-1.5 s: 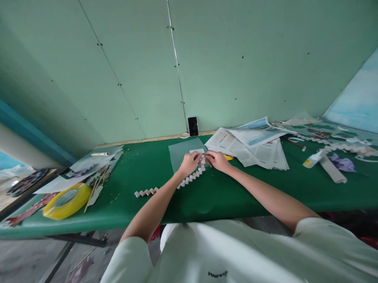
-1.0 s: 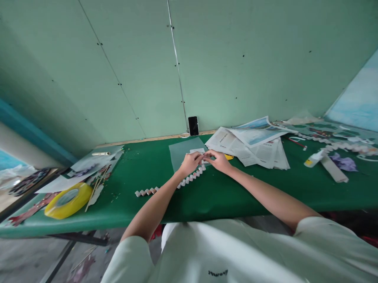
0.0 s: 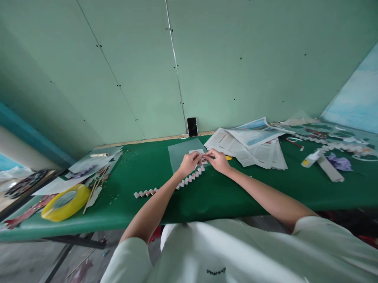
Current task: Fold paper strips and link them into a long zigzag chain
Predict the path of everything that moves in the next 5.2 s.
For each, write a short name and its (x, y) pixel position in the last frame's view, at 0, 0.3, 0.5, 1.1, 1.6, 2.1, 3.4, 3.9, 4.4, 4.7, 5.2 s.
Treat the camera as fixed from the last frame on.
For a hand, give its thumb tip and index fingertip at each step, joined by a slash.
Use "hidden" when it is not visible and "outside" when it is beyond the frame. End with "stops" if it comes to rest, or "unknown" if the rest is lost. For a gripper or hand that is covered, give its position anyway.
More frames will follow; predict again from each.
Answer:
white folded paper strip: (203, 156) (204, 155) (203, 153) (201, 155) (201, 154) (197, 152) stops
left hand: (202, 155)/(200, 161) (203, 155)/(202, 158) (205, 157)/(205, 154) (206, 158)/(205, 162) (203, 156)/(202, 158) (201, 154)/(196, 153) (203, 155)/(199, 154) (201, 153)/(197, 153) stops

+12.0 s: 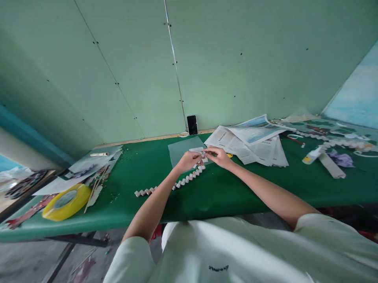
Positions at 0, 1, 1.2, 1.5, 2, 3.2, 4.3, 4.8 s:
left hand: (204, 156)/(204, 164) (206, 157)/(207, 160) (205, 157)/(206, 158) (203, 153)/(205, 155) (203, 151)/(202, 154) (199, 155)/(202, 156) (204, 154)/(205, 153) (206, 156)/(206, 154)
right hand: (205, 155)/(201, 153) (205, 156)/(204, 158) (205, 155)/(203, 157) (206, 155)/(201, 154) (202, 159)/(201, 157) (202, 160)/(202, 160) (206, 154)/(206, 160) (207, 152)/(208, 161)

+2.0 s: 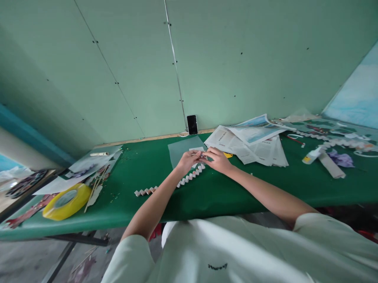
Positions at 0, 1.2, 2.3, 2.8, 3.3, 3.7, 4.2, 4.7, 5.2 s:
right hand: (201, 159)/(200, 156) (202, 160)/(201, 159) (205, 153)/(206, 160) (207, 152)/(208, 161) (206, 151)/(209, 160) (207, 150)/(209, 160) (205, 154)/(204, 155) (204, 154)/(206, 159) (202, 157)/(199, 155)

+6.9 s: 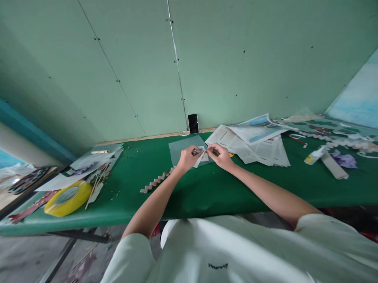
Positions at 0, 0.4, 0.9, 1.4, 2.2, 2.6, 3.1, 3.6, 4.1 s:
zigzag paper chain: (171, 171) (182, 173) (180, 178) stops

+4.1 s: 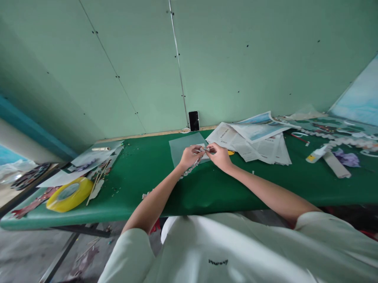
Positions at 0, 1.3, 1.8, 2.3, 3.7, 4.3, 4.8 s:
zigzag paper chain: (182, 175) (179, 176) (195, 152) (195, 153) (194, 153) (194, 153) (149, 192)

